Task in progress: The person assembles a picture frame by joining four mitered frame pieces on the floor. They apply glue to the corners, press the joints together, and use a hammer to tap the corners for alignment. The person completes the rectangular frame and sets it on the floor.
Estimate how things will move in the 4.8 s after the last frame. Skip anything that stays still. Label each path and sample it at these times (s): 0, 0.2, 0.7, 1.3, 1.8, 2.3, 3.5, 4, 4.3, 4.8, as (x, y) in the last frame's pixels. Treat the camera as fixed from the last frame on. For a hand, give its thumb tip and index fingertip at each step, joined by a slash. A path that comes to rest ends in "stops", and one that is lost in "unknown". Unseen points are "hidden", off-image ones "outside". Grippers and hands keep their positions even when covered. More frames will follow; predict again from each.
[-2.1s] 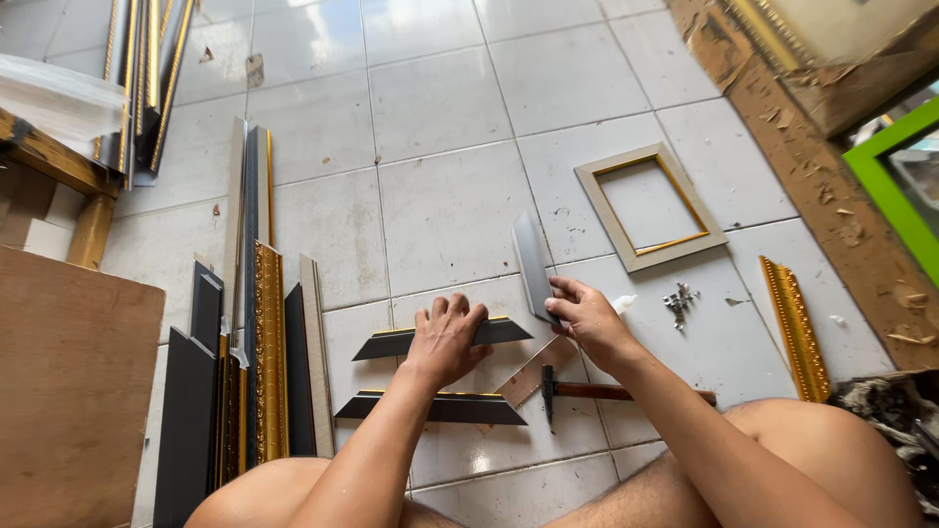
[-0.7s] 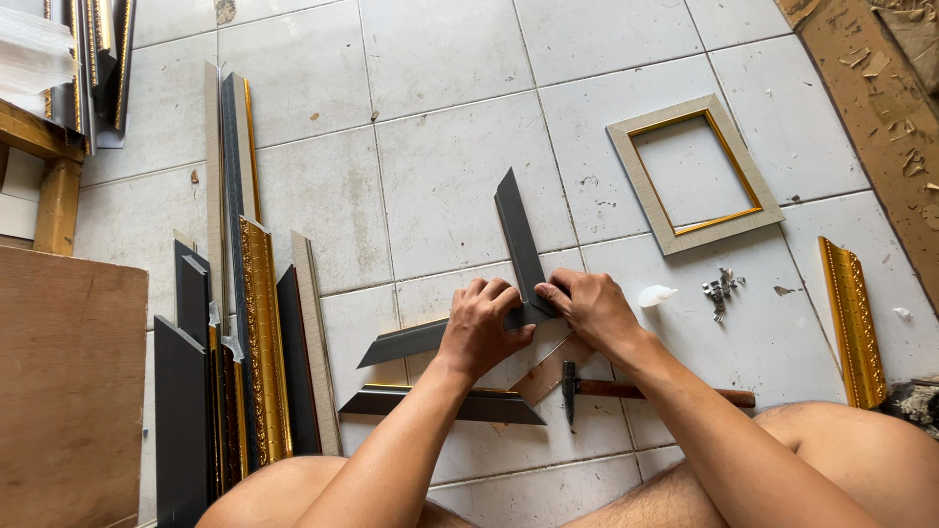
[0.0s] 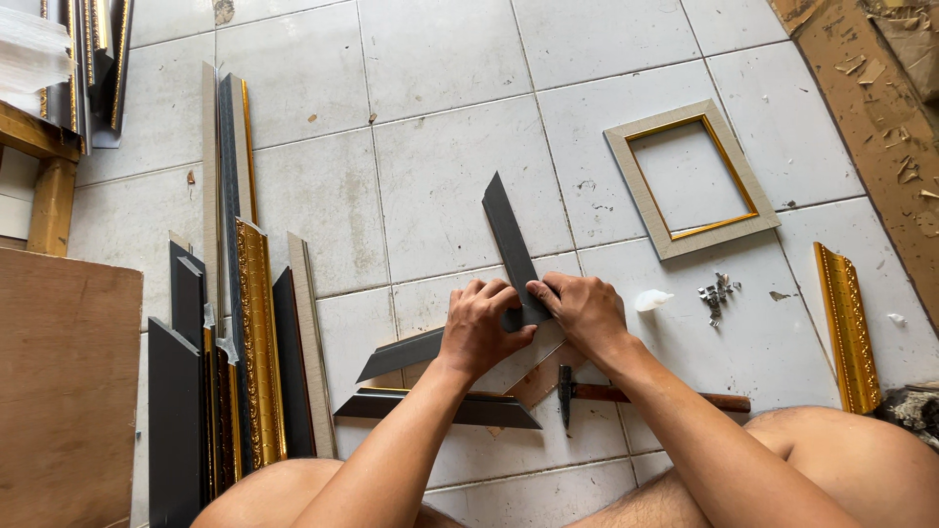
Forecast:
left hand: (534, 330)/(516, 311) (537, 329)/(517, 311) (538, 330)/(519, 312) (539, 332)/(535, 272) (535, 332)/(544, 279) stops
right hand: (532, 282)/(552, 306) (533, 282)/(552, 305) (532, 283)/(551, 304) (540, 289)/(547, 302) (556, 306)/(562, 322) (540, 307)/(559, 326) (552, 308)/(551, 324) (532, 297)/(558, 320) (562, 308)/(559, 319) (554, 315)/(554, 321)

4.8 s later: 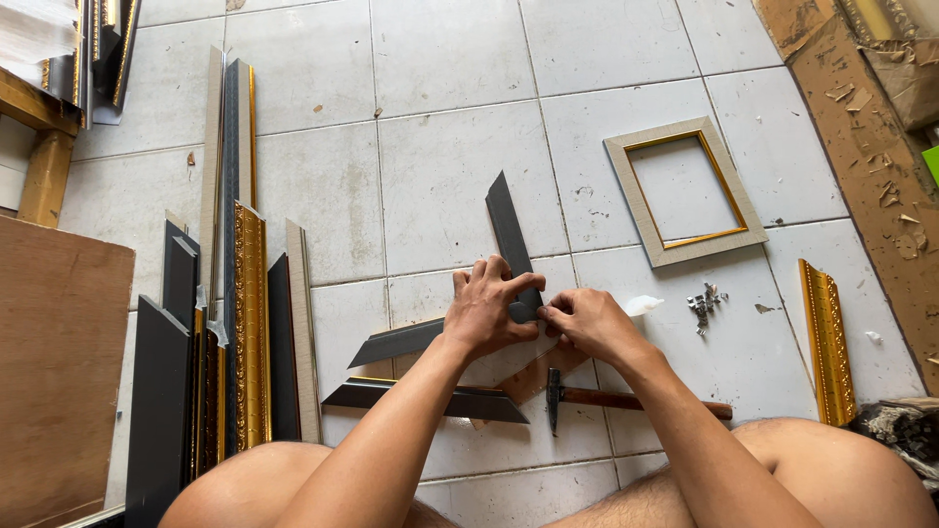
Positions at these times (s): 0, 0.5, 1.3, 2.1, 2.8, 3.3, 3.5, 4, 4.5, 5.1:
small white glue bottle: (641, 305) (641, 305) (641, 305) (641, 305) (641, 305) (641, 305) (636, 306) (564, 314) stops
right hand: (549, 315)/(549, 322) (534, 303)/(548, 318) (542, 308)/(548, 321) (547, 310)/(543, 318) (576, 318)/(576, 316) (653, 336)/(681, 283) (622, 318)/(625, 296) (553, 329)/(560, 329) (544, 315)/(550, 337) (541, 314)/(551, 343)

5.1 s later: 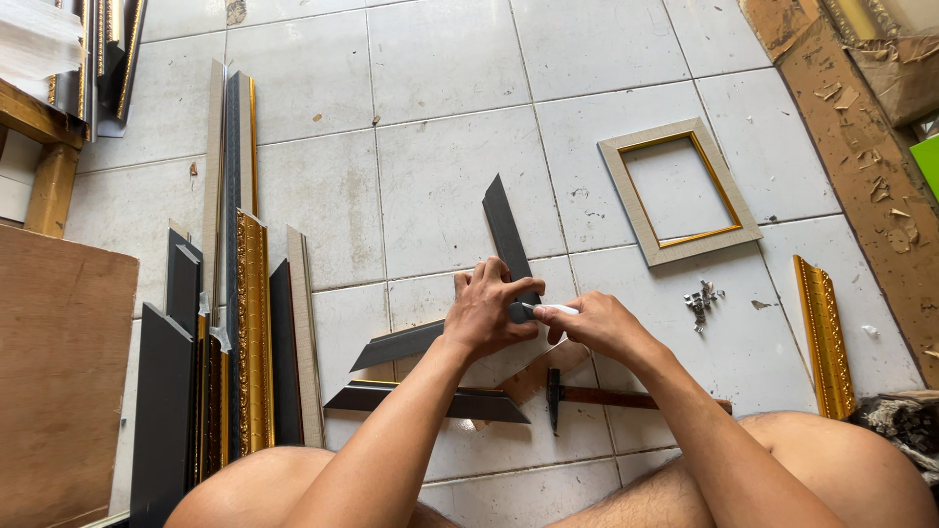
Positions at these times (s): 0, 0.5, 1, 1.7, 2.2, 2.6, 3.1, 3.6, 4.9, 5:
short black and gold frame piece: (509, 246) (508, 246) (510, 246) (510, 245) (511, 245) (511, 240) (529, 250) (550, 259) (591, 361) (591, 357)
long black and gold frame piece: (442, 336) (442, 335) (441, 335) (442, 334) (443, 333) (443, 332) (452, 330) (445, 318) (457, 353) (459, 351)
small white glue bottle: (559, 311) (561, 312) (568, 310) (607, 254) (605, 272) (610, 251) stops
left hand: (536, 326)/(541, 287) (533, 327)/(542, 287) (533, 327)/(541, 287) (532, 328)/(541, 290) (534, 327)/(543, 289) (535, 327)/(543, 289) (542, 332)/(556, 293) (502, 307)/(506, 282) (528, 357)/(501, 310) (523, 357)/(503, 312)
right hand: (540, 313)/(551, 343) (541, 313)/(558, 345) (547, 315)/(566, 346) (593, 257)/(593, 241) (587, 289)/(618, 271) (516, 298)/(556, 275) (628, 275)/(631, 271) (640, 279)/(606, 265) (548, 344)/(548, 306) (548, 342)/(548, 307)

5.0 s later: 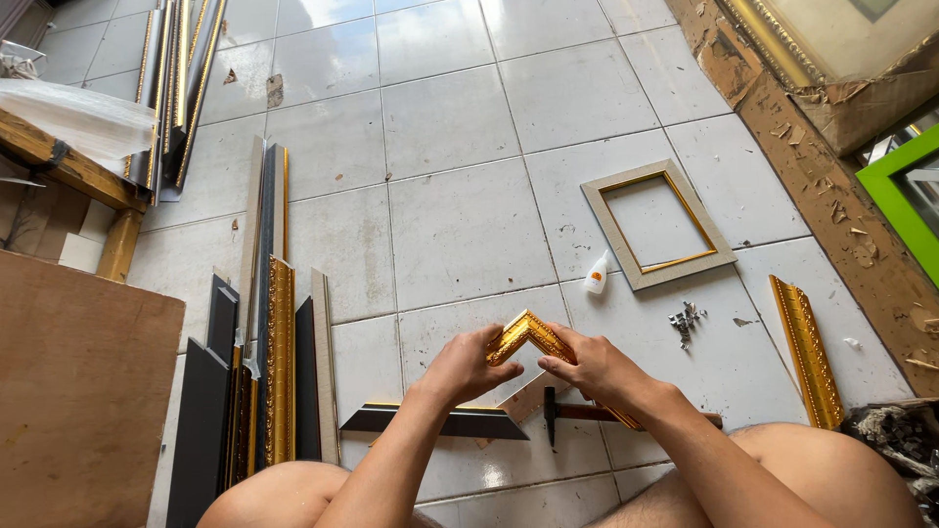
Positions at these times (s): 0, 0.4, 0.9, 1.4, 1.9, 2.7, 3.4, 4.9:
short black and gold frame piece: (581, 367) (577, 362) (570, 322) (561, 312) (496, 271) (499, 262) stops
long black and gold frame piece: (464, 368) (459, 368) (466, 341) (456, 325) (427, 337) (429, 329) stops
long black and gold frame piece: (436, 421) (436, 421) (436, 421) (436, 421) (436, 421) (434, 418) (442, 383) (454, 378)
short black and gold frame piece: (805, 352) (805, 352) (805, 352) (805, 352) (805, 352) (805, 352) (805, 352) (554, 292)
left hand: (520, 369)/(503, 332) (520, 354)/(505, 322) (521, 329)/(511, 291) (501, 312)/(495, 283) (483, 336)/(474, 316) (500, 427)/(498, 368) (484, 388)/(491, 362) (519, 371)/(510, 331)
right hand: (543, 357)/(545, 328) (544, 351)/(545, 323) (538, 328)/(543, 282) (539, 323)/(544, 273) (542, 316)/(543, 292) (533, 386)/(532, 354) (552, 380)/(546, 370) (574, 317)/(567, 294)

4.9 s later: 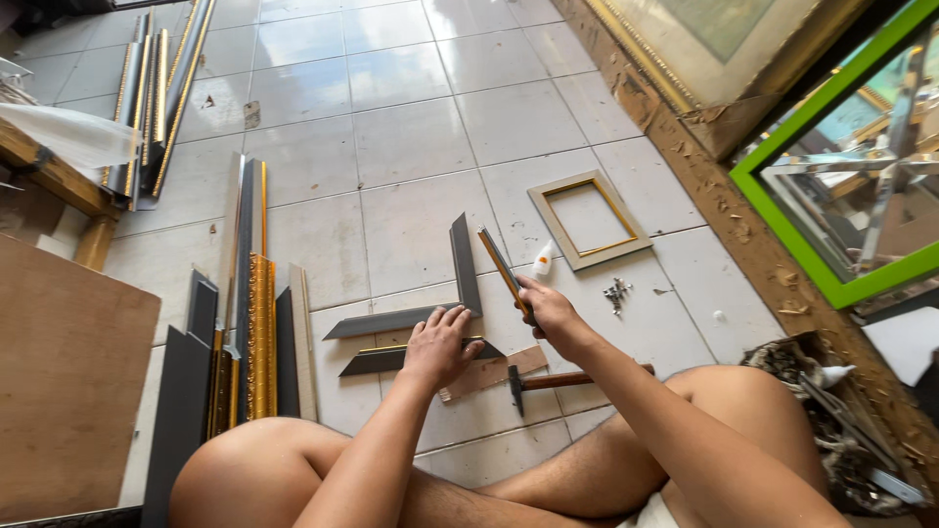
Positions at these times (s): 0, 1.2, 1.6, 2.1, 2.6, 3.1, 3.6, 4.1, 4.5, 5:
long black and gold frame piece: (421, 355) (436, 349) stops
short black and gold frame piece: (506, 276) (495, 283) (495, 281) (492, 282) stops
left hand: (479, 345)/(470, 313) (495, 353)/(485, 332) (498, 353)/(489, 333) (499, 353)/(489, 333) (500, 351)/(490, 332) (500, 351)/(490, 332) (506, 351)/(492, 330) (509, 352)/(515, 317) stops
right hand: (523, 293)/(517, 278) (512, 314)/(518, 306) (508, 316)/(512, 312) (511, 314)/(516, 321) (510, 313)/(518, 327) (509, 314)/(518, 327) (508, 316)/(517, 328) (519, 334)/(520, 327) (519, 337)/(530, 331) (512, 333)/(529, 327)

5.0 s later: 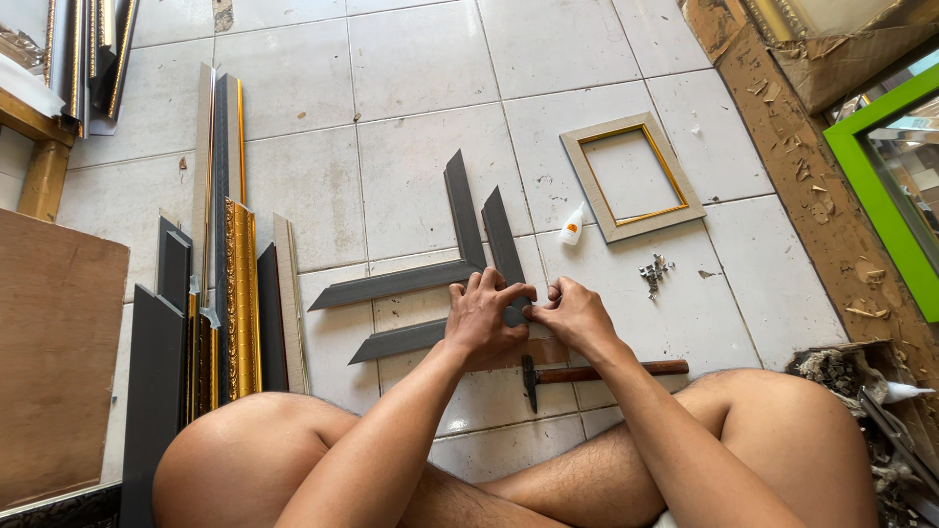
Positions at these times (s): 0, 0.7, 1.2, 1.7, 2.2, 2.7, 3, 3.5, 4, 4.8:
small white glue bottle: (572, 227) (572, 227) (572, 227) (572, 227) (572, 227) (573, 226) (578, 252) (580, 291) (560, 300) (560, 300)
right hand: (528, 313)/(548, 305) (540, 312)/(535, 331) (525, 290)/(541, 317) (544, 308)/(555, 315) (537, 317)/(538, 327) (563, 221)/(581, 237) (563, 250)/(581, 249) (563, 299)/(573, 288) (580, 239)/(602, 202) (632, 250)/(617, 278)

